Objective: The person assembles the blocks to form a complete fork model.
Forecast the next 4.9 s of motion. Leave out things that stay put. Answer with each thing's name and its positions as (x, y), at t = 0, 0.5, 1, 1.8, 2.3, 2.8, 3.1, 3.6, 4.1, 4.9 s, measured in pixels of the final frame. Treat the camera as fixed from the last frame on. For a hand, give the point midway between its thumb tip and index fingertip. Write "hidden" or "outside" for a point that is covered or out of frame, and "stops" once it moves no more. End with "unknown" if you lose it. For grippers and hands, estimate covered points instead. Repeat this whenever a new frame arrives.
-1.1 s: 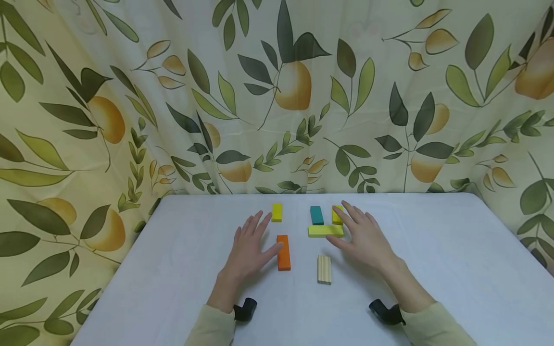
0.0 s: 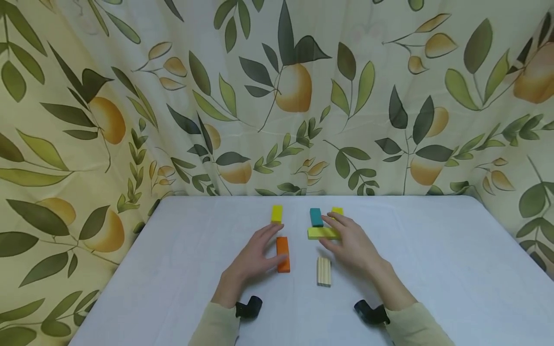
long orange block: (283, 255) (283, 255) (283, 255) (282, 253) (283, 253) (283, 254) (286, 254) (291, 254) (295, 255) (302, 254)
long pale yellow block: (325, 233) (325, 233) (325, 233) (325, 232) (325, 232) (324, 232) (322, 231) (317, 229) stops
left hand: (295, 239) (296, 246) (297, 252) (296, 255) (295, 256) (296, 255) (299, 256) (304, 256) (308, 256) (316, 257)
right hand: (331, 228) (334, 232) (336, 234) (341, 234) (342, 233) (342, 232) (339, 232) (334, 231) (332, 230) (330, 229)

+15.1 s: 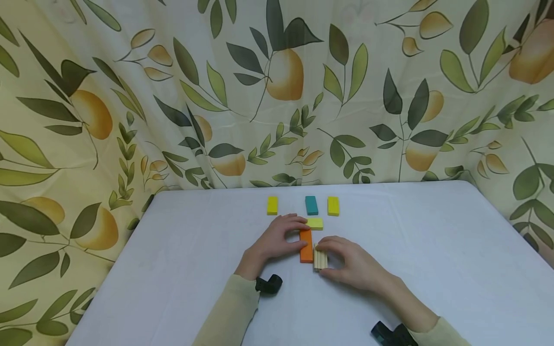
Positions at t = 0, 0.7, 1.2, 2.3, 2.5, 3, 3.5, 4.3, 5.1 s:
striped natural wood block: (320, 259) (312, 265) (308, 274) (307, 280) (308, 280) (308, 276) stops
right hand: (327, 260) (320, 268) (317, 278) (317, 283) (318, 284) (319, 280) stops

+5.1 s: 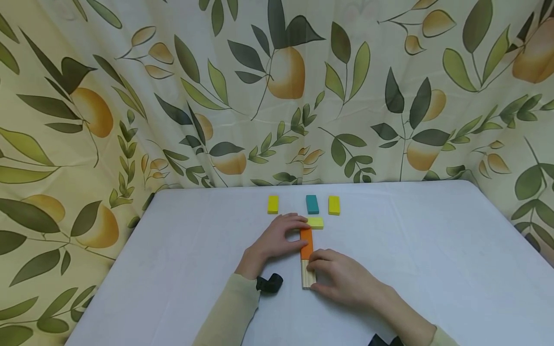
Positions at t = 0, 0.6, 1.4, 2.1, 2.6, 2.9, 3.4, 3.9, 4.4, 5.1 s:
right hand: (319, 279) (319, 279) (324, 262) (323, 240) (330, 217) (335, 208) (337, 203) stops

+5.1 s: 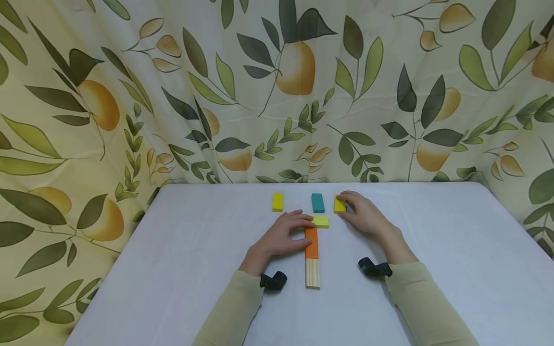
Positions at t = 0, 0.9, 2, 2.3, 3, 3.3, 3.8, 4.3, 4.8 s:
short yellow block: (340, 204) (334, 204) (329, 206) stops

